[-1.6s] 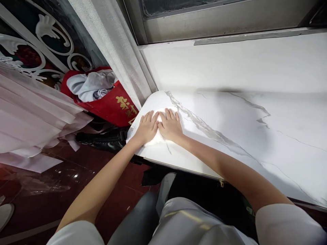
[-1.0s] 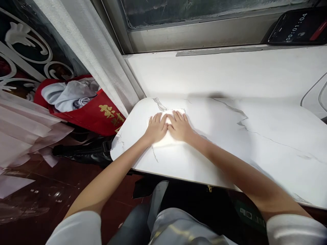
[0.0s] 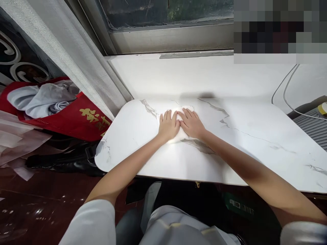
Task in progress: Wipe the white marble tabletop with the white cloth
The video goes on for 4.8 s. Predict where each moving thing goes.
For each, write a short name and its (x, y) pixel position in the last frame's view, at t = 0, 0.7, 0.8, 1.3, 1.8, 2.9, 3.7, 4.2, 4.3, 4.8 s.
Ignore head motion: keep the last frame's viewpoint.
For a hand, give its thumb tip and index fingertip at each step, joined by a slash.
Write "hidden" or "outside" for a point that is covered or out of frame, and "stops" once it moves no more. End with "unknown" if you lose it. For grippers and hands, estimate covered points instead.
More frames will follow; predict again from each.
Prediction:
white folded cloth: (179, 126) (197, 130) (198, 119) (203, 108) (218, 144) (225, 109) (263, 166) (254, 124) (248, 118) (245, 111)
left hand: (177, 119)/(176, 112) (195, 124)/(196, 116) (197, 114)/(197, 108) (201, 102)/(202, 97) (223, 139)/(221, 127) (228, 104)/(228, 98) (272, 165)/(266, 146) (256, 118)/(254, 111) (253, 111)/(250, 105) (250, 103)/(247, 99)
right hand: (181, 121)/(178, 113) (201, 124)/(197, 116) (202, 112)/(198, 108) (206, 101)/(202, 97) (227, 138)/(223, 128) (231, 104)/(228, 99) (272, 162)/(263, 146) (259, 118)/(254, 112) (255, 111)/(249, 106) (253, 103)/(247, 99)

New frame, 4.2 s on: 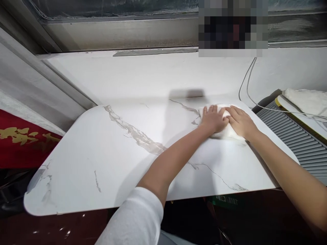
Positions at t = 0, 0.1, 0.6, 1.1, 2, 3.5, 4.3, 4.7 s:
white folded cloth: (225, 122) (219, 116) (216, 109) (239, 142) (245, 124) (228, 170) (204, 113) (201, 110)
left hand: (225, 117)/(223, 109) (222, 110)/(220, 104) (219, 102)/(217, 98) (246, 139)/(238, 125) (248, 119)/(244, 110) (234, 168)/(233, 148) (205, 106)/(204, 100) (203, 103)/(202, 97)
right hand: (228, 116)/(224, 110) (224, 109)/(219, 104) (221, 101)/(217, 98) (246, 137)/(239, 128) (249, 117)/(244, 110) (233, 163)/(231, 145) (208, 105)/(205, 101) (206, 101)/(202, 97)

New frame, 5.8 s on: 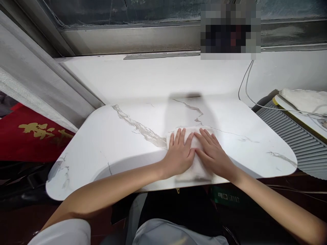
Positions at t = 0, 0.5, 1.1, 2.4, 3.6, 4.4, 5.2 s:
white folded cloth: (192, 154) (179, 110) (179, 122) (157, 109) (127, 128) (122, 115) (101, 174)
left hand: (193, 148)/(192, 134) (176, 103)/(178, 99) (176, 115)/(176, 109) (154, 102)/(157, 99) (122, 122)/(124, 115) (117, 109)/(120, 105) (95, 167)/(99, 152)
right hand: (196, 147)/(193, 133) (180, 104)/(178, 99) (180, 116)/(179, 109) (158, 104)/(157, 100) (125, 124)/(126, 115) (121, 110)/(123, 104) (97, 172)/(102, 152)

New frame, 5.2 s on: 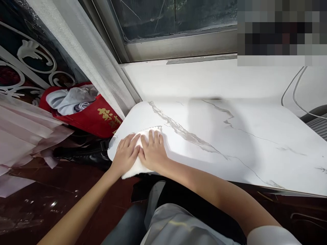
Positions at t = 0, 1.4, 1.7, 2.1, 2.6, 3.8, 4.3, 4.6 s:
white folded cloth: (141, 152) (168, 111) (174, 137) (179, 157) (191, 121) (206, 137) (217, 161) (222, 130)
left hand: (138, 145)/(140, 135) (166, 107)/(167, 102) (172, 131)/(172, 122) (179, 152)/(182, 136) (190, 115)/(190, 109) (207, 128)/(207, 120) (220, 153)/(219, 140) (225, 124)/(225, 117)
right hand: (140, 149)/(143, 135) (169, 107)/(169, 103) (175, 131)/(174, 122) (183, 152)/(180, 138) (193, 116)/(192, 109) (211, 130)/(208, 121) (225, 155)/(220, 141) (228, 125)/(225, 117)

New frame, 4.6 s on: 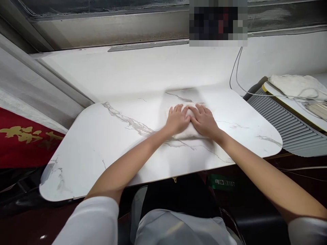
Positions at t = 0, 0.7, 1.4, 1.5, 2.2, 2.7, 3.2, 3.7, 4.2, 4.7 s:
white folded cloth: (188, 121) (188, 100) (201, 125) (207, 131) (212, 118) (207, 98) (208, 98) (233, 124) (258, 147) (240, 115)
left hand: (188, 115)/(188, 107) (187, 93)/(188, 89) (204, 117)/(200, 108) (212, 125)/(206, 114) (214, 110)/(213, 103) (210, 91)/(210, 87) (210, 91)/(209, 86) (236, 118)/(230, 108) (268, 143)/(257, 128) (242, 110)/(238, 102)
right hand: (191, 116)/(188, 107) (190, 94)/(188, 89) (206, 118)/(202, 110) (212, 126)/(207, 116) (217, 112)/(213, 104) (212, 93)/(209, 87) (212, 92)/(210, 87) (238, 120)/(232, 110) (265, 143)/(256, 129) (244, 109)/(239, 102)

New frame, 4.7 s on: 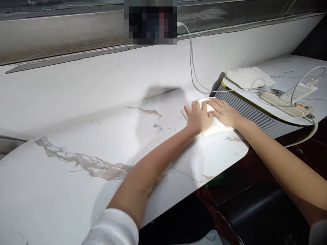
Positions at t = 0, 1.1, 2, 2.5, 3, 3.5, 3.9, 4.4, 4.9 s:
white folded cloth: (208, 117) (190, 106) (195, 152) (174, 118) (166, 105) (166, 115) (173, 164) (160, 158) (142, 122)
left hand: (208, 112)/(204, 103) (190, 101)/(187, 94) (197, 149)/(192, 132) (171, 110)/(171, 103) (162, 98)/(164, 93) (163, 111)/(163, 103) (173, 158)/(171, 141) (158, 152)/(158, 137) (135, 117)/(137, 108)
right hand: (210, 111)/(204, 103) (192, 101)/(189, 93) (199, 145)/(194, 131) (175, 111)/(172, 104) (168, 98)/(166, 92) (168, 111)/(165, 103) (175, 159)/(172, 141) (163, 152)/(159, 137) (141, 116)/(139, 109)

